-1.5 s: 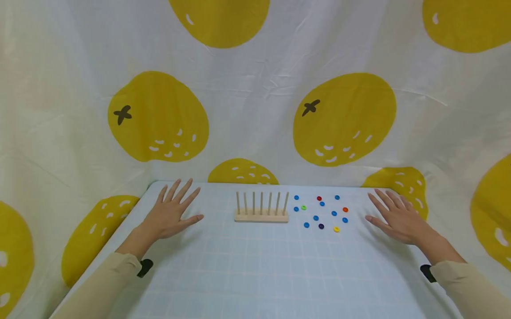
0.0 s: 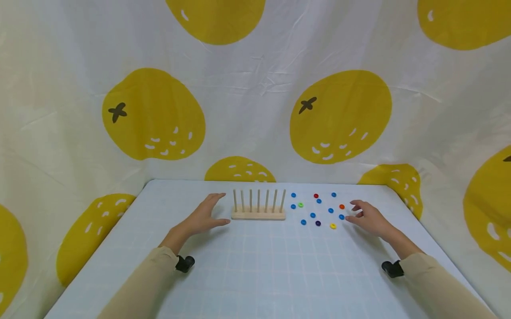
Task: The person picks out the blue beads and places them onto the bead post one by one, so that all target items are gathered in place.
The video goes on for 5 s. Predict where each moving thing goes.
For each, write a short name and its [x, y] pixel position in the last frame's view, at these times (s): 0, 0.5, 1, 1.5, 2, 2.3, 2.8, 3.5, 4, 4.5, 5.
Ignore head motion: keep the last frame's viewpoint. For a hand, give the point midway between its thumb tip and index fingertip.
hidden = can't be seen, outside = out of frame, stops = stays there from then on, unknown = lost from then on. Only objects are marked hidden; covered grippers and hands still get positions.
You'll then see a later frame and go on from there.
blue bead: [342, 217] [342, 217] [341, 216] [339, 216] [323, 206] [311, 204] [297, 202] [281, 197] [268, 194] [261, 191] [251, 188]
left hand: [225, 208] [232, 211] [235, 212] stops
right hand: [349, 213] [345, 217] [342, 220] [340, 219] [322, 209] [310, 207] [296, 206] [279, 201] [266, 199] [258, 195] [248, 191]

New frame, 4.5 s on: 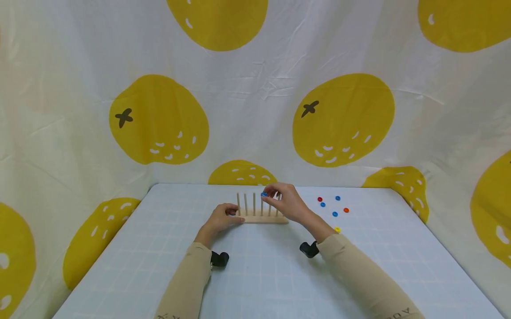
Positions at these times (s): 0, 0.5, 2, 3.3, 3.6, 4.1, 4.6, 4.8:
blue bead: [263, 194] [254, 191] [238, 194] [240, 214] stops
right hand: [261, 199] [251, 194] [236, 197] [269, 195] [282, 194] [307, 193] [331, 192] [335, 192]

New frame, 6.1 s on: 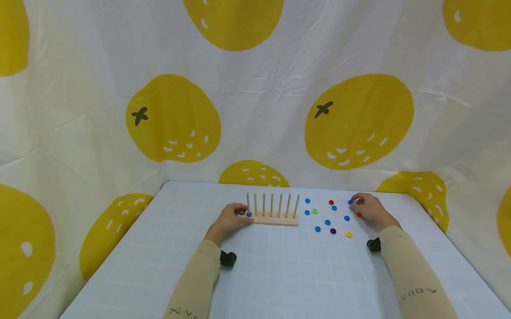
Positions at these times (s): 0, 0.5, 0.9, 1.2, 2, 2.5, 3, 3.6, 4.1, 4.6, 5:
blue bead: [350, 202] [351, 204] [353, 200] [350, 197] [337, 195] [324, 194] [308, 195] [287, 192] [269, 191] [258, 191] [253, 191]
right hand: [353, 206] [353, 208] [354, 204] [351, 200] [337, 198] [324, 197] [307, 199] [285, 196] [267, 195] [255, 194] [250, 194]

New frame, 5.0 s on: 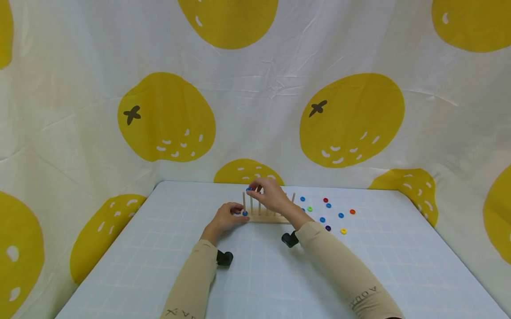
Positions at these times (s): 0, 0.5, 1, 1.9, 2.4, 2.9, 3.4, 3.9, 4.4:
blue bead: [249, 190] [243, 192] [244, 193] [245, 211] stops
right hand: [246, 193] [241, 195] [241, 196] [261, 193] [282, 192] [306, 195] [327, 202] [341, 209] [342, 217]

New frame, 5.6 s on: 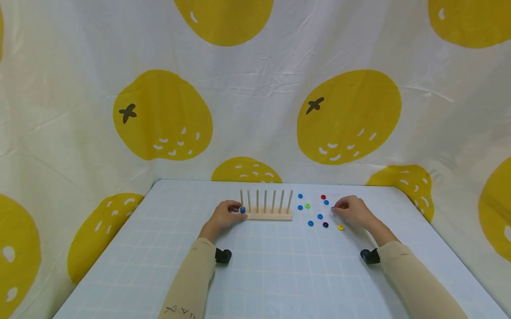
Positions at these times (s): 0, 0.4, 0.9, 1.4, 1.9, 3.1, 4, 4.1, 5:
blue bead: [334, 208] [324, 201] [308, 197] [294, 193] [276, 190] [247, 188] [241, 191] [241, 191] [243, 207]
right hand: [333, 211] [323, 204] [307, 201] [293, 198] [276, 194] [244, 191] [239, 195] [239, 195] [257, 193]

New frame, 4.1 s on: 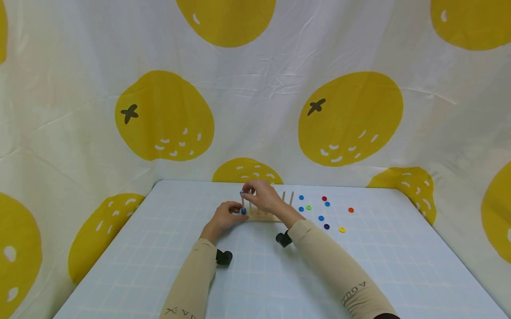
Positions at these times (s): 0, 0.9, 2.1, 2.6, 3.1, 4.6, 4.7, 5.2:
blue bead: [242, 192] [244, 208] stops
blue bead: [327, 204] [327, 204] hidden hidden [327, 204] [320, 198] [318, 198] [307, 194]
right hand: [240, 195] [258, 194] [319, 195] [329, 202] [329, 206] [319, 201] [317, 200] [305, 196]

